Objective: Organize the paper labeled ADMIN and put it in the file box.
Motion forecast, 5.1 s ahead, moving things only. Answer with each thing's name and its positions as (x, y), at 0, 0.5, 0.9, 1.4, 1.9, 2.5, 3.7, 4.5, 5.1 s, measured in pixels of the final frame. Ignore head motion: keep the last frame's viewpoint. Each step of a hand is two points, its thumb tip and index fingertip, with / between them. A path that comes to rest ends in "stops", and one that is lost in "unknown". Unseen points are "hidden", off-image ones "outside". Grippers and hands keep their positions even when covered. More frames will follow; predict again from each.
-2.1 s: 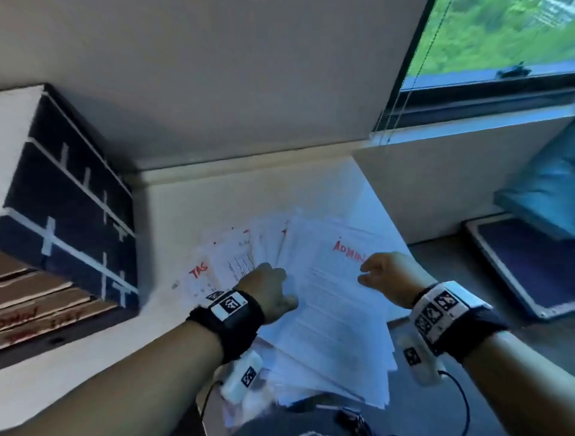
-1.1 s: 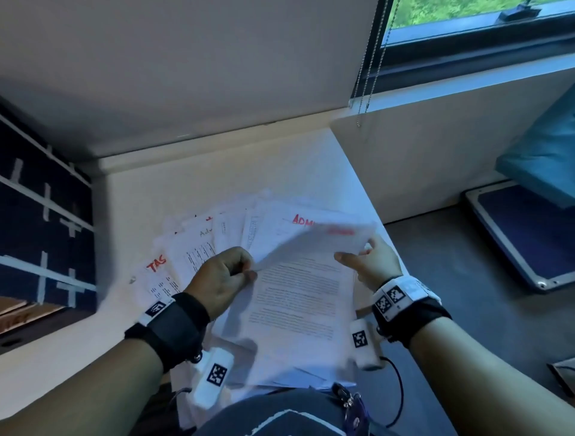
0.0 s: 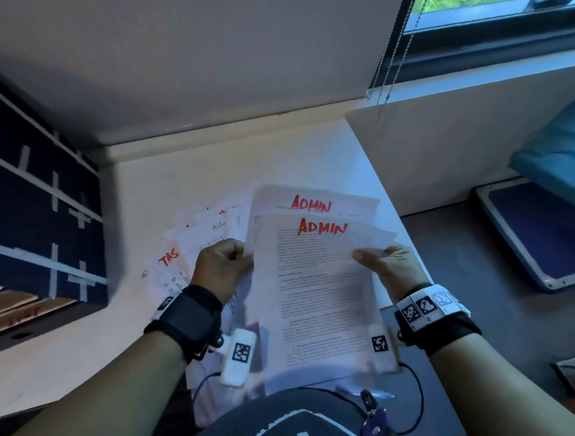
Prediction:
stack of papers labeled ADMIN: (316, 292) (306, 285) (305, 279) (297, 284) (308, 285) (305, 293) (300, 294) (307, 301) (308, 308)
left hand: (258, 258)/(251, 263) (254, 247)/(258, 235) (260, 262)/(247, 233) (264, 250)/(254, 219) (277, 265)/(263, 258) (258, 229)/(259, 235) (261, 228)/(263, 229) (263, 235)/(251, 225) (275, 241)/(261, 243)
right hand: (354, 256)/(354, 241) (350, 244)/(346, 239) (340, 237)/(367, 208) (323, 251)/(332, 235) (316, 215)/(322, 174) (321, 204)/(318, 207) (316, 222)/(313, 219) (332, 254)/(324, 246) (323, 245)/(310, 243)

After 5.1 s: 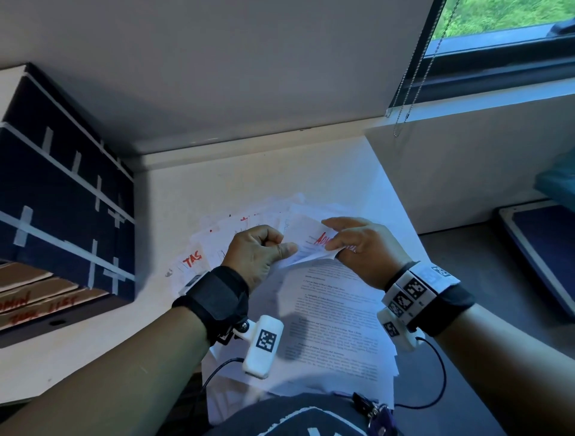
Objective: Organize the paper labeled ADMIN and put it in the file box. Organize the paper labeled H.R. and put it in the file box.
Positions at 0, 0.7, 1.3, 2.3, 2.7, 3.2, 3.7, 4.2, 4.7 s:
stack of papers labeled ADMIN: (323, 313) (327, 317) (321, 309) (311, 217) (294, 189) (294, 203) (227, 188) (183, 196) (179, 193)
left hand: (294, 247)/(281, 249) (282, 249)/(276, 241) (290, 245)/(272, 244) (269, 223)/(274, 213) (256, 207)/(252, 186) (255, 230)/(254, 214) (196, 239)/(199, 227) (155, 254)/(146, 249) (192, 252)/(186, 250)
right hand: (339, 254)/(327, 251) (363, 275)/(353, 280) (332, 240)/(331, 234) (340, 221)/(339, 205) (331, 199)/(345, 187) (320, 223)/(324, 207) (264, 211)/(264, 204) (220, 221)/(217, 219) (211, 220)/(209, 220)

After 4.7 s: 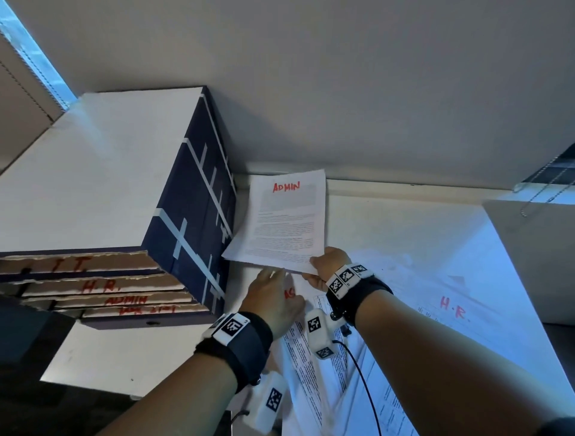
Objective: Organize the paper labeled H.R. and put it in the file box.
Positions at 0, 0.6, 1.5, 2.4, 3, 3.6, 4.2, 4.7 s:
stack of papers labeled H.R.: (422, 373) (422, 373) (559, 378) outside (508, 433) (503, 433) (488, 431) outside
left hand: (300, 294)/(292, 289) (388, 346)/(380, 331) (420, 360)/(383, 318) (392, 313)/(385, 310) (427, 321)/(400, 315) (399, 318)/(393, 319) (397, 318)/(402, 290) (412, 336)/(410, 333)
right hand: (313, 259)/(310, 258) (526, 359)/(549, 390) outside (574, 429)/outside outside outside/(563, 393) (569, 417)/outside outside

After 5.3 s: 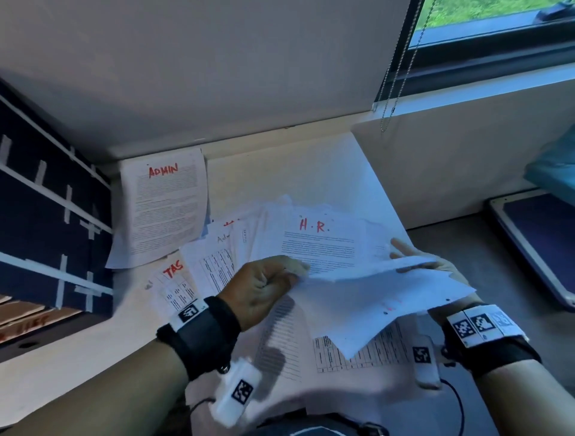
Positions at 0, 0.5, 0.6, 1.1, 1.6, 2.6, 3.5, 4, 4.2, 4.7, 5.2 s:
stack of papers labeled H.R.: (359, 319) (363, 297) (368, 296) (366, 306) (352, 316) (343, 301) (346, 313) (350, 322) stops
left hand: (297, 273)/(306, 279) (291, 272)/(260, 245) (288, 271)/(260, 246) (268, 254)/(271, 254) (265, 250)/(270, 248) (271, 257)/(272, 252) (275, 291)/(274, 286) (283, 267)/(271, 271) (282, 265)/(269, 268) (290, 262)/(283, 245) (283, 251)/(277, 206)
right hand: (401, 255)/(388, 243) (401, 267)/(403, 247) (409, 278)/(405, 258) (405, 287)/(399, 267) (405, 279)/(407, 287) (382, 271)/(386, 251) (390, 281)/(386, 259) (406, 270)/(392, 271) (403, 294)/(390, 264) (400, 293)/(392, 262) (393, 292)/(389, 265)

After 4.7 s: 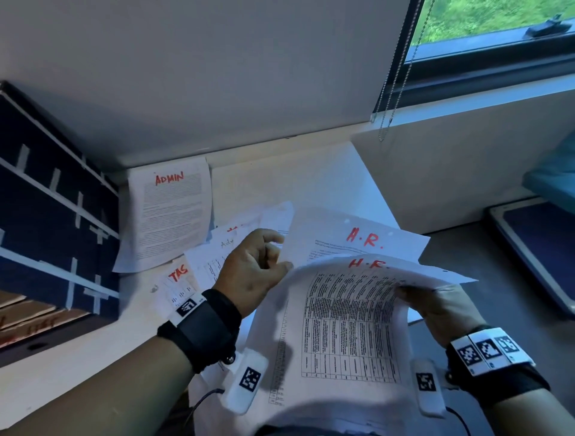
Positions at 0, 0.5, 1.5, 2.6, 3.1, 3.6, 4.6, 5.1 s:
stack of papers labeled H.R.: (346, 324) (347, 323) (345, 324) (371, 319) (366, 327) (356, 333) (375, 322) (370, 337)
left hand: (292, 265)/(285, 247) (285, 254)/(280, 211) (280, 279)/(292, 279) (278, 278)/(250, 252) (274, 274)/(250, 254) (276, 277)/(269, 277) (300, 273)/(268, 251) (278, 262)/(274, 264)
right hand: (398, 294)/(391, 266) (392, 294)/(388, 269) (390, 292)/(386, 270) (407, 289)/(416, 272) (411, 292)/(422, 290) (395, 296)/(408, 294) (407, 291)/(410, 275) (421, 293)/(409, 292)

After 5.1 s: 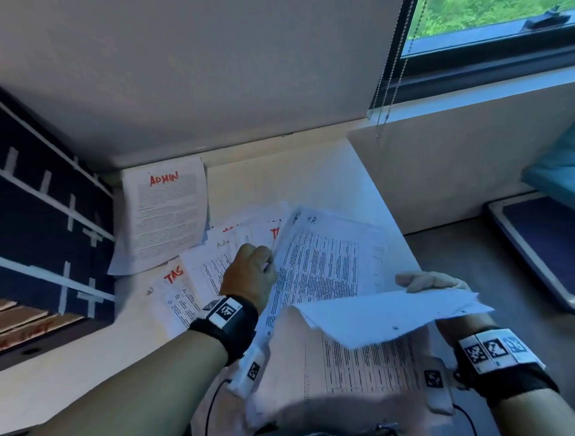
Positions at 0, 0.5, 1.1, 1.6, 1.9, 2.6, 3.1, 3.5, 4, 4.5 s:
stack of papers labeled H.R.: (367, 337) (362, 338) (357, 341) (357, 333) (358, 332) (359, 323) (358, 320) (326, 265) (302, 221) (313, 223)
left hand: (273, 262)/(270, 264) (281, 265)/(283, 258) (308, 269)/(324, 295) (276, 267)/(267, 254) (276, 267)/(271, 249) (300, 295)/(304, 292) (315, 317)/(315, 297) (286, 239)/(265, 255) (240, 230)/(231, 205) (254, 225)/(246, 202)
right hand: (418, 292)/(406, 291) (404, 290)/(403, 292) (394, 269)/(388, 262) (393, 288)/(394, 276) (394, 296)/(399, 289) (395, 293)/(392, 269) (401, 292)/(394, 268) (362, 254)/(365, 236) (341, 226)/(353, 207) (353, 219)/(363, 198)

